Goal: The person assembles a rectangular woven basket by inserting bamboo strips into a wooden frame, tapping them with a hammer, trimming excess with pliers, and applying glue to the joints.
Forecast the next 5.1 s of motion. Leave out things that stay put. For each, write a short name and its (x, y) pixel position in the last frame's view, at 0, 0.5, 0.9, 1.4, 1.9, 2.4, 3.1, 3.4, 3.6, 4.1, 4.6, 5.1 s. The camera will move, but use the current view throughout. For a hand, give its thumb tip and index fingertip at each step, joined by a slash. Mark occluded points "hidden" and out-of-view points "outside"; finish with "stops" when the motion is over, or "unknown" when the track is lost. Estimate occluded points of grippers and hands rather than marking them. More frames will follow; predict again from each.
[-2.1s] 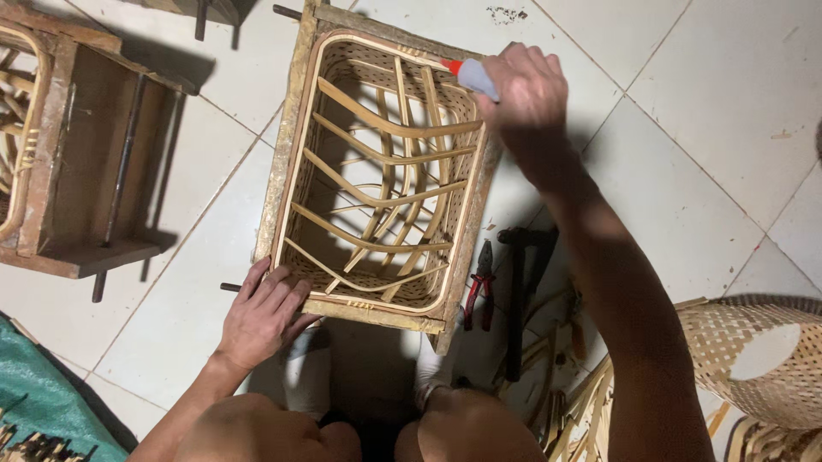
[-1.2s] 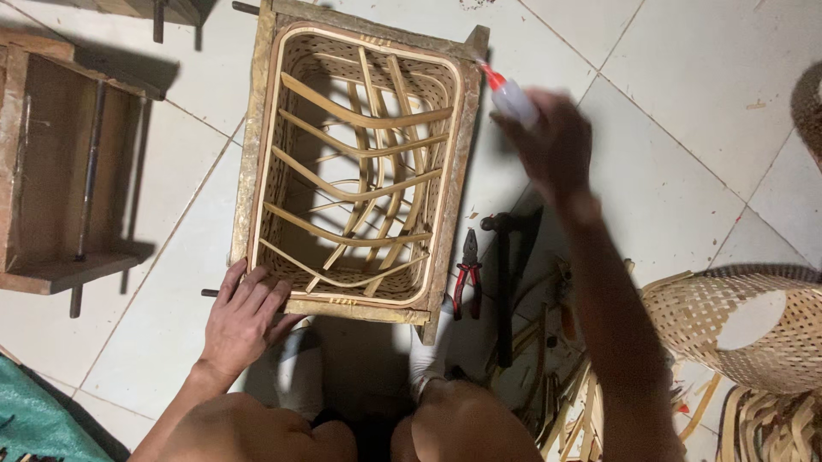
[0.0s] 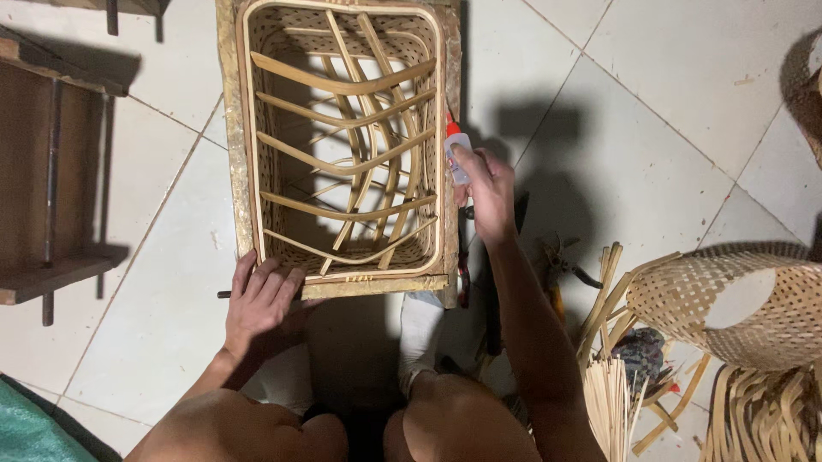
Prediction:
small glue bottle with red nozzle: (459, 154) (454, 198) (448, 208) (443, 241) (444, 276) (442, 293) (450, 275) (444, 276) (432, 281) (401, 286) (372, 292) (354, 293)
wooden frame holding a rectangular woven basket: (344, 141) (340, 144) (337, 147) (335, 149) (335, 148) (337, 155) (335, 155) (335, 156) (334, 158) (334, 164) (338, 165) (333, 158)
left hand: (292, 284)/(296, 266) (312, 292)/(293, 264) (312, 291)/(290, 265) (313, 286)/(288, 263) (312, 284)/(288, 261) (315, 286)/(289, 255) (252, 251)/(232, 220) (253, 253)/(231, 222) (248, 254)/(229, 225) (241, 254)/(231, 229) (231, 256)/(232, 232) (229, 255)/(233, 233)
right hand: (459, 149)/(454, 166) (458, 196)/(448, 205) (451, 210)/(446, 225) (447, 241)/(441, 252) (446, 279)/(439, 288) (445, 293)/(442, 309) (449, 289)/(454, 259) (451, 292)/(449, 264) (439, 296)/(437, 269) (409, 302)/(408, 274) (379, 302)/(376, 280) (362, 302)/(358, 279)

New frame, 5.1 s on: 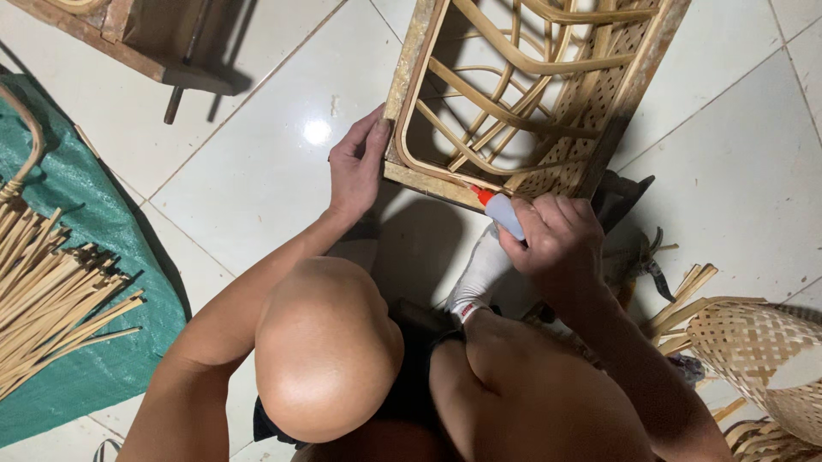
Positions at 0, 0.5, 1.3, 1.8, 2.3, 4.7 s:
small glue bottle with red nozzle: (502, 213) (476, 205) (467, 102) (432, 83) (469, 8) outside
wooden frame holding a rectangular woven basket: (534, 71) (534, 57) (533, 47) (532, 46) (528, 56) (526, 38)
right hand: (504, 226)/(516, 200) (475, 214)/(488, 190) (480, 108)/(469, 79) (438, 71)/(432, 59) outside outside

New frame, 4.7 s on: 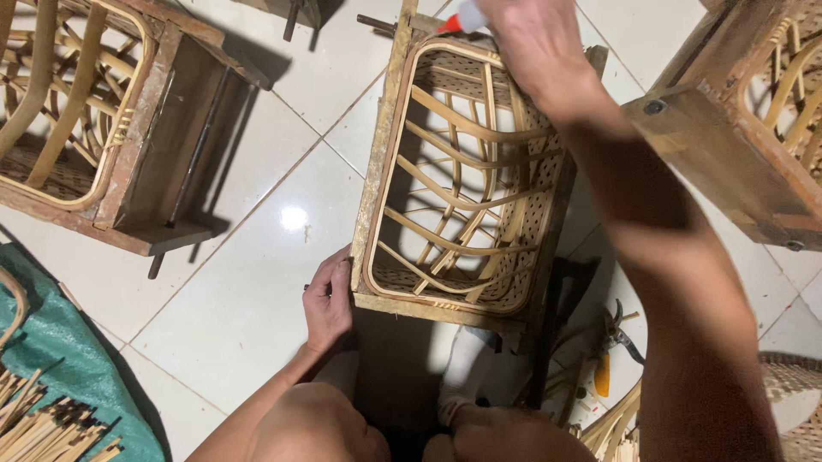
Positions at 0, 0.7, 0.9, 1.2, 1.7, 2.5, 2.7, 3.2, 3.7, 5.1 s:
small glue bottle with red nozzle: (470, 17) (490, 58) (515, 65) (527, 69) (559, 85) (591, 90) (574, 92) (528, 74) (642, 130) (583, 178)
right hand: (495, 22)/(491, 7) (509, 80)/(510, 53) (528, 79)/(532, 52) (544, 85)/(545, 60) (574, 97)/(578, 79) (595, 108)/(609, 77) (582, 108)/(589, 84) (534, 99)/(544, 65) (630, 141)/(656, 122) (593, 174)/(575, 177)

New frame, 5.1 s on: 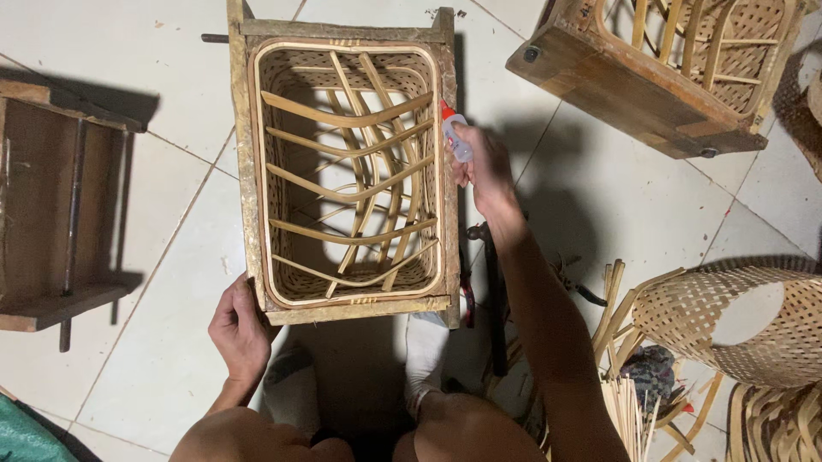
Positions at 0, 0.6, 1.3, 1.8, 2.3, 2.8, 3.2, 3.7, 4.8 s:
small glue bottle with red nozzle: (456, 135) (458, 183) (460, 253) (455, 284) (459, 324) (462, 329) (475, 315) (483, 300) (422, 327)
wooden frame holding a rectangular woven basket: (349, 173) (347, 171) (347, 178) (339, 186) (342, 193) (344, 189) (351, 188) (347, 189) (342, 197)
left hand: (241, 288)/(252, 274) (238, 290)/(251, 276) (235, 297)/(248, 279) (228, 303)/(245, 283) (230, 302)/(247, 284) (264, 303)/(252, 275) (305, 328)/(253, 269) stops
right hand: (460, 128)/(452, 136) (467, 179)/(453, 190) (469, 252)/(455, 260) (461, 281)/(451, 292) (462, 325)/(454, 329) (459, 331)/(460, 323) (474, 331)/(480, 301) (490, 319)/(489, 292) (427, 343)/(428, 315)

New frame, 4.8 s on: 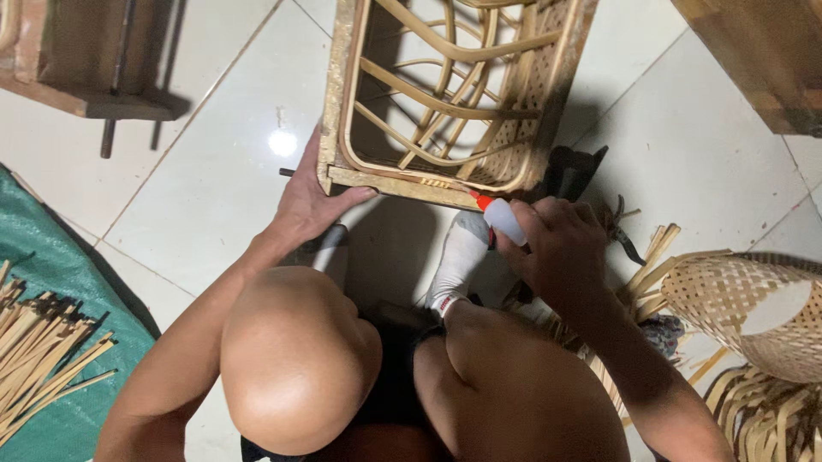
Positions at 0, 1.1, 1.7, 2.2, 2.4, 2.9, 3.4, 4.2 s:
small glue bottle with red nozzle: (502, 219) (445, 206) (406, 116) (356, 92) (365, 54) outside outside outside
wooden frame holding a rectangular woven basket: (457, 58) (450, 50) (456, 39) (454, 33) (456, 38) (459, 40) (459, 41) (457, 49)
left hand: (371, 195)/(327, 116) (362, 182)/(322, 126) (365, 189)/(324, 128) (361, 184)/(321, 126) (364, 185)/(323, 127) (364, 182)/(327, 123) (365, 188)/(330, 131) (366, 195)/(333, 132)
right hand: (500, 238)/(515, 208) (445, 217)/(454, 197) (421, 128)/(406, 99) (372, 81)/(355, 67) (378, 28)/(356, 22) outside outside outside

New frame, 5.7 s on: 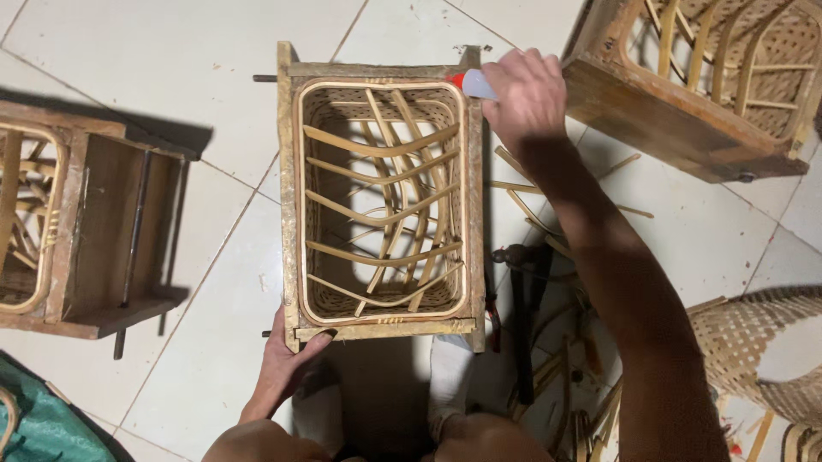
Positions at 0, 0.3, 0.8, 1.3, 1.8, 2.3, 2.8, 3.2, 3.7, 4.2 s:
small glue bottle with red nozzle: (478, 85) (488, 167) (480, 168) (479, 211) (485, 268) (475, 280) (486, 344) (483, 362) (469, 334) (474, 297)
left hand: (328, 338)/(300, 297) (324, 339)/(299, 300) (320, 341)/(298, 303) (321, 341)/(297, 300) (319, 341)/(295, 300) (318, 345)/(290, 302) (319, 346)/(293, 304) (313, 347)/(286, 310) stops
right hand: (490, 105)/(490, 82) (486, 165)/(479, 176) (487, 160)/(474, 178) (485, 205)/(473, 217) (490, 260)/(475, 270) (479, 278)/(472, 290) (489, 346)/(479, 349) (483, 371)/(478, 357) (476, 336)/(466, 338) (478, 295)/(466, 297)

